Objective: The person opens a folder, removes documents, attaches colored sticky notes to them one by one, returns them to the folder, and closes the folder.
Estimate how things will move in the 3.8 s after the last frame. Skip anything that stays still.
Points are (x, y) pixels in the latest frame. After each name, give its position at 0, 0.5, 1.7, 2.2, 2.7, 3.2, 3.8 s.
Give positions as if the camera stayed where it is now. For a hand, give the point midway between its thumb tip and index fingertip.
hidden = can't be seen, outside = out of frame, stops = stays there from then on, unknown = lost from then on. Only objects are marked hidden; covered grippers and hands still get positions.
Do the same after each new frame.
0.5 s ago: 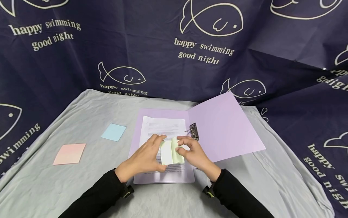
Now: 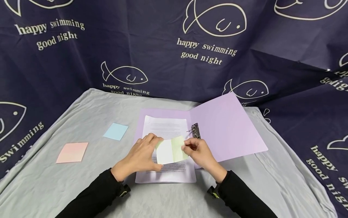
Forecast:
light green sticky note pad: (166, 152) (161, 152) (134, 160) (130, 167) (110, 175) (97, 169) (97, 169)
single light green sticky note: (179, 149) (180, 149) (189, 147) (183, 144) (168, 130) (165, 127) (162, 128)
left hand: (160, 155) (157, 155) (135, 157) (129, 166) (109, 179) (139, 164) (144, 175)
right hand: (181, 149) (184, 149) (195, 148) (188, 143) (172, 130) (168, 126) (168, 129)

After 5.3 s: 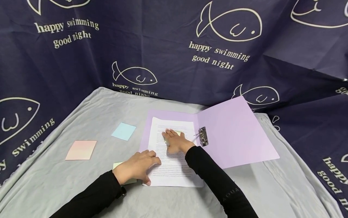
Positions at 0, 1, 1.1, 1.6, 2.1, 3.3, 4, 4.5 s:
left hand: (152, 176) (151, 178) (151, 178) (151, 178) (152, 178) (152, 176) (152, 176) (148, 159)
right hand: (164, 141) (179, 141) (179, 141) (174, 142) (165, 142) (188, 180) (189, 185) (189, 185)

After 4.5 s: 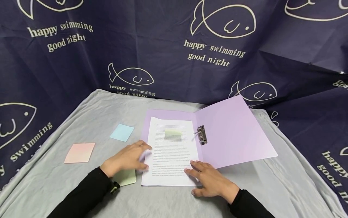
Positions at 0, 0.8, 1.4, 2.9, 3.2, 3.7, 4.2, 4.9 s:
light blue sticky note pad: (122, 133) (124, 132) (123, 132) (170, 154) (176, 161) (178, 160) (177, 160) (176, 163)
left hand: (146, 159) (119, 139) (116, 137) (161, 153) (168, 159) stops

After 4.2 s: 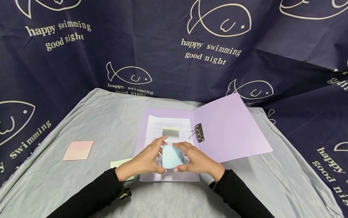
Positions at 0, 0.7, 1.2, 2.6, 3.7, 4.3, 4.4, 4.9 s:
light blue sticky note pad: (173, 157) (173, 160) (167, 160) (167, 164) (160, 161) (148, 151) (142, 148) (122, 141)
single light blue sticky note: hidden (173, 149) (173, 151) (177, 148) (187, 140) (175, 144) (173, 147) (168, 146)
left hand: (165, 154) (165, 156) (161, 151) (158, 157) (151, 156) (137, 145) (132, 141) (111, 135)
right hand: (171, 158) (178, 152) (176, 152) (182, 147) (193, 141) (181, 146) (179, 147) (175, 148)

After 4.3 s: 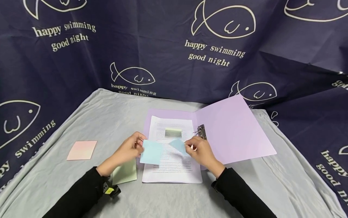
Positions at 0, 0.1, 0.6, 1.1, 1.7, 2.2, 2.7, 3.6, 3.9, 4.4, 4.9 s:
light blue sticky note pad: (151, 152) (146, 149) (125, 142) stops
single light blue sticky note: (178, 145) (176, 148) (172, 147) (170, 148) (170, 148) (170, 153) (171, 156) (168, 160) (169, 160) (172, 157) (173, 156)
left hand: (141, 146) (135, 142) (115, 135) (143, 158) (146, 172) unknown
right hand: (184, 147) (182, 148) (178, 149) (177, 150) (177, 151) (174, 161) (173, 166) (166, 161) (166, 160) (174, 159) (181, 159)

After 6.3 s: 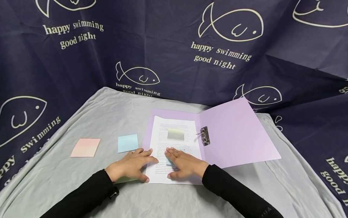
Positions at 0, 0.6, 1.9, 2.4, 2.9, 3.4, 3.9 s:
right hand: (165, 165) (181, 164) (186, 177) (186, 176) (194, 181) (197, 190) (202, 199)

